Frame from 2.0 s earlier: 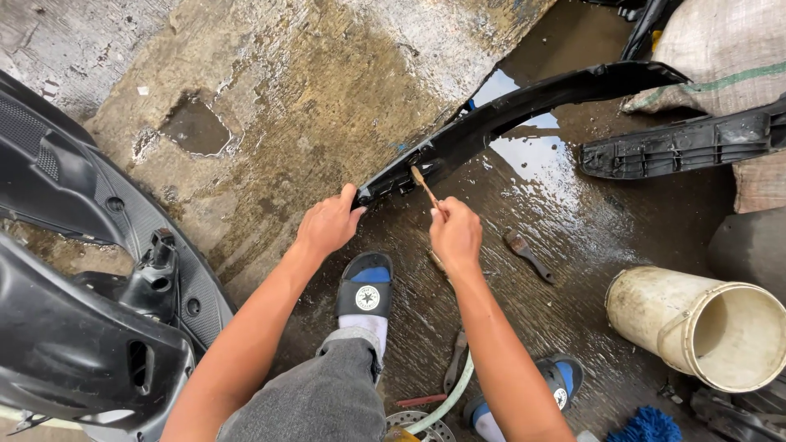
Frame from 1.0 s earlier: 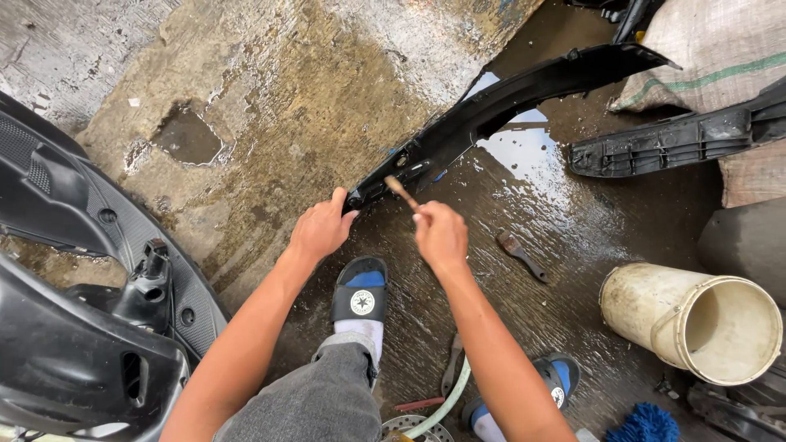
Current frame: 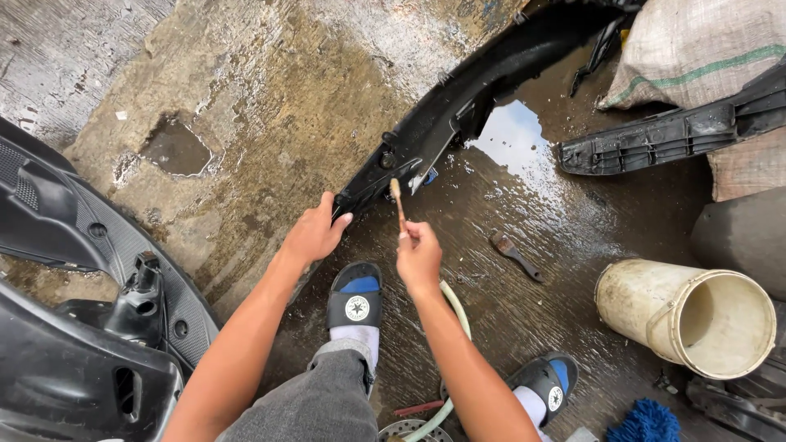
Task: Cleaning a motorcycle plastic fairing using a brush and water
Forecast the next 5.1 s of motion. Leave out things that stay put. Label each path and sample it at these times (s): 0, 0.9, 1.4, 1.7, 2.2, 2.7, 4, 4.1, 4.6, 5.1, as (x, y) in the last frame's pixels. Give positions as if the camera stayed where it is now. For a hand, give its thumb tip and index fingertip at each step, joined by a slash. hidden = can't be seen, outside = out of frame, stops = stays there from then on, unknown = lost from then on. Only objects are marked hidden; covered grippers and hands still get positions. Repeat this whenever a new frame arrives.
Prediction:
long glossy black side fairing: (467, 88) (466, 80) (455, 78) (450, 80) (451, 78) (447, 79) (456, 74) stops
small orange-brown toothbrush: (400, 209) (395, 198) (384, 209) (378, 224) (373, 252) (374, 242) (404, 208) (416, 194) (437, 159) (394, 185)
left hand: (346, 218)/(332, 212) (350, 215)/(338, 210) (356, 218)/(344, 211) (357, 218)/(349, 211) (349, 213)/(348, 217) (357, 206)/(358, 213) stops
right hand: (405, 236)/(405, 226) (393, 222)/(394, 220) (382, 237)/(383, 233) (375, 252)/(374, 250) (374, 280)/(371, 277) (376, 274)/(374, 272) (411, 236)/(406, 234) (420, 219)/(416, 219) (443, 183)/(440, 184) (399, 212)/(391, 213)

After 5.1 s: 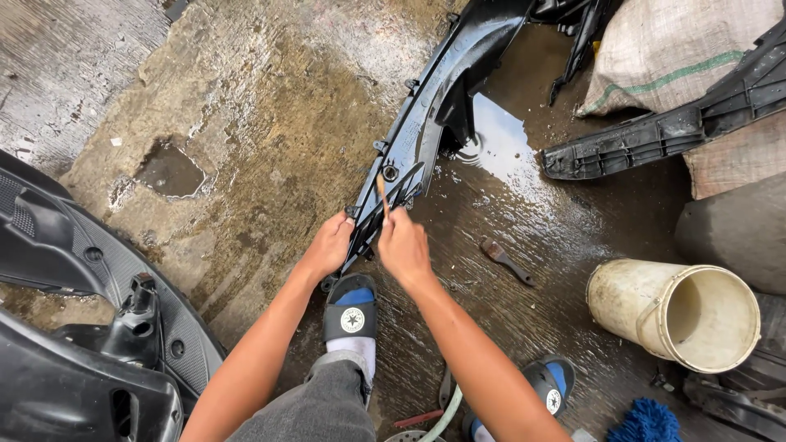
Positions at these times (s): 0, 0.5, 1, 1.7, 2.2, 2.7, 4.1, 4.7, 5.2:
long glossy black side fairing: (440, 90) (437, 89) (438, 89) (434, 98) (430, 97) (436, 102) (425, 89) (420, 97) (427, 98)
small orange-brown toothbrush: (384, 199) (395, 173) (390, 181) (341, 252) (335, 222) (330, 217) (303, 254) (306, 236) (320, 228)
left hand: (349, 224)/(357, 228) (351, 224)/(359, 227) (352, 224)/(358, 228) (328, 220)/(330, 221) (280, 259)/(286, 264) (276, 252)/(282, 253) (273, 247)/(284, 247) (268, 250)/(280, 242) (279, 245)/(283, 248)
right hand: (391, 224)/(384, 226) (400, 197)/(397, 201) (398, 200)/(389, 205) (356, 280)/(353, 274) (358, 238)/(357, 236) (354, 232)/(354, 233) (326, 272)/(327, 272) (336, 240)/(334, 238) (344, 241)/(343, 240)

